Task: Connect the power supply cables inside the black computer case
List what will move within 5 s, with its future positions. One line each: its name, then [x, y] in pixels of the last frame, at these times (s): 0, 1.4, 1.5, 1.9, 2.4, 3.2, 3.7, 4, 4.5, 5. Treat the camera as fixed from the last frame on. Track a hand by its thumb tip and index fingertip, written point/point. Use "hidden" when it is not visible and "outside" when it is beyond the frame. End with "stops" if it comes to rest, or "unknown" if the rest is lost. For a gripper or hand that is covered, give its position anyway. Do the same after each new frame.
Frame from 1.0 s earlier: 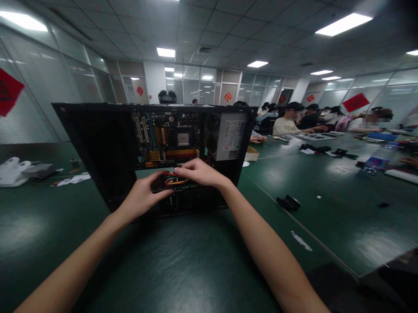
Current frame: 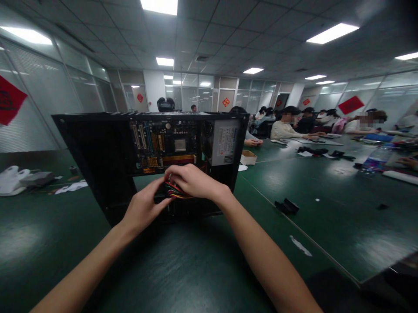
multicolored power supply cable bundle: [173, 190] [182, 181] [182, 180] [182, 181] stops
left hand: [171, 198]/[168, 177] [175, 173]/[180, 172] [175, 172]/[179, 171] [174, 173]/[177, 173] [174, 173]/[176, 173] [172, 173]/[172, 174] [172, 172]/[174, 173] [173, 172]/[174, 171] [175, 173]/[176, 171] [177, 174]/[173, 178]
right hand: [171, 179]/[164, 181] [190, 174]/[190, 174] [190, 174]/[190, 175] [190, 176]/[190, 178] [189, 179]/[189, 178] [185, 175]/[179, 173] [186, 173]/[186, 172] [186, 170]/[185, 169] [185, 171]/[185, 172] [184, 173]/[185, 173]

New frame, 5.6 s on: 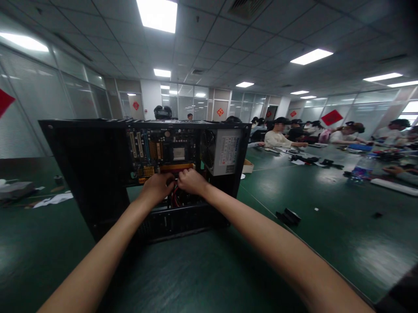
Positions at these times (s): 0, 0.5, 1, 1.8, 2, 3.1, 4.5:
multicolored power supply cable bundle: [178, 194] [178, 194] [178, 194] [179, 192] [179, 191] [179, 193] [187, 193]
left hand: [174, 183]/[174, 181] [173, 182]/[175, 182] [174, 182]/[175, 182] [174, 181]/[174, 182] [174, 182]/[174, 182] [174, 182]/[175, 183] [173, 194]/[171, 203]
right hand: [180, 182]/[182, 182] [182, 181]/[183, 182] [182, 181]/[183, 185] [189, 181]/[186, 181] [190, 181]/[187, 182] [190, 182]/[187, 182] [199, 206]/[207, 203]

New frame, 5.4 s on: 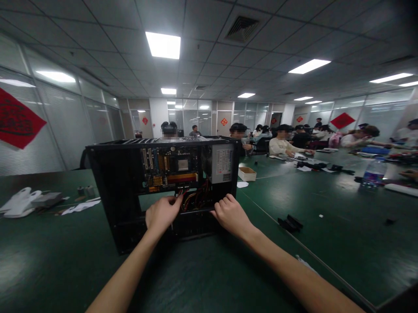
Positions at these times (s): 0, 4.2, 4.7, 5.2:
black computer case: [167, 190] hidden [175, 203] [173, 193]

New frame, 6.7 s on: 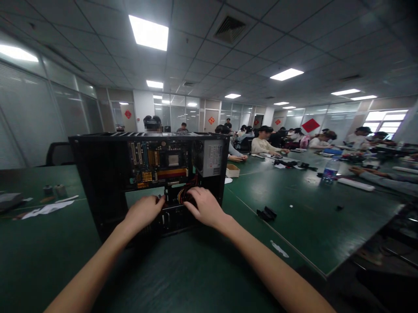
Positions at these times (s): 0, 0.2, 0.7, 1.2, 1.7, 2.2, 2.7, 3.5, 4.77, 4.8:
multicolored power supply cable bundle: [185, 193] [185, 193] [169, 193] [169, 194] [171, 193] [169, 192] [176, 192] [180, 191] [175, 194] [175, 193]
left hand: [166, 196]/[159, 208] [165, 194]/[159, 206] [167, 192]/[161, 187] [162, 193]/[160, 186] [165, 193]/[163, 188] [162, 189]/[159, 184] [165, 191]/[164, 183] [173, 187]/[177, 183] [168, 187]/[170, 187] [168, 187]/[170, 187]
right hand: [185, 204]/[186, 195] [164, 211]/[163, 202] [171, 191]/[169, 192] [169, 189]/[170, 193] [169, 189]/[171, 195] [170, 185]/[160, 181] [174, 185]/[167, 183] [185, 188]/[180, 185] stops

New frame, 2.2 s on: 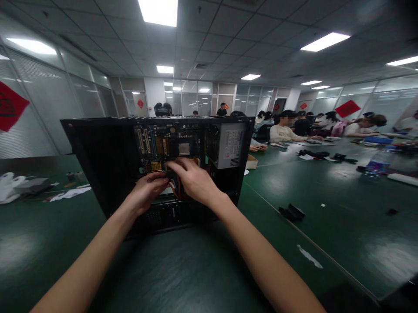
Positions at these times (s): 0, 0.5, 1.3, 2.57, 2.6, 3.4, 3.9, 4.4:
multicolored power supply cable bundle: [177, 187] [184, 186] [189, 184] [185, 186] stops
left hand: [171, 180]/[167, 175] [174, 182]/[173, 173] [183, 177]/[187, 173] [178, 177]/[180, 177] [178, 177]/[180, 177] [181, 180]/[178, 186] stops
right hand: [180, 176]/[169, 171] [184, 176]/[176, 173] [196, 179]/[191, 176] [193, 181]/[193, 179] [193, 181]/[193, 179] [189, 178]/[186, 177] stops

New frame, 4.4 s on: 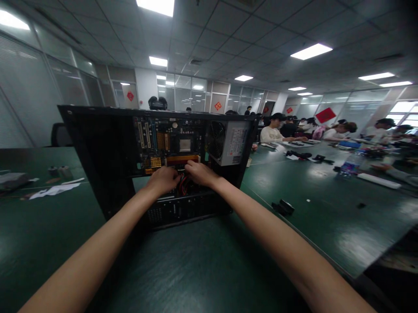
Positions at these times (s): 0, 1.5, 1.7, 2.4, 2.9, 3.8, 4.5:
multicolored power supply cable bundle: [184, 183] [185, 182] [184, 181] [185, 181] [185, 181] [195, 181] [195, 181]
left hand: [181, 176]/[178, 180] [179, 172]/[179, 173] [179, 173]/[179, 174] [178, 173]/[179, 174] [179, 173]/[180, 174] [181, 199]/[175, 201] [179, 196]/[174, 202]
right hand: [189, 174]/[186, 172] [193, 172]/[188, 172] [194, 172]/[189, 173] [194, 172]/[189, 173] [195, 172]/[189, 173] [205, 197]/[214, 194] [209, 196]/[217, 195]

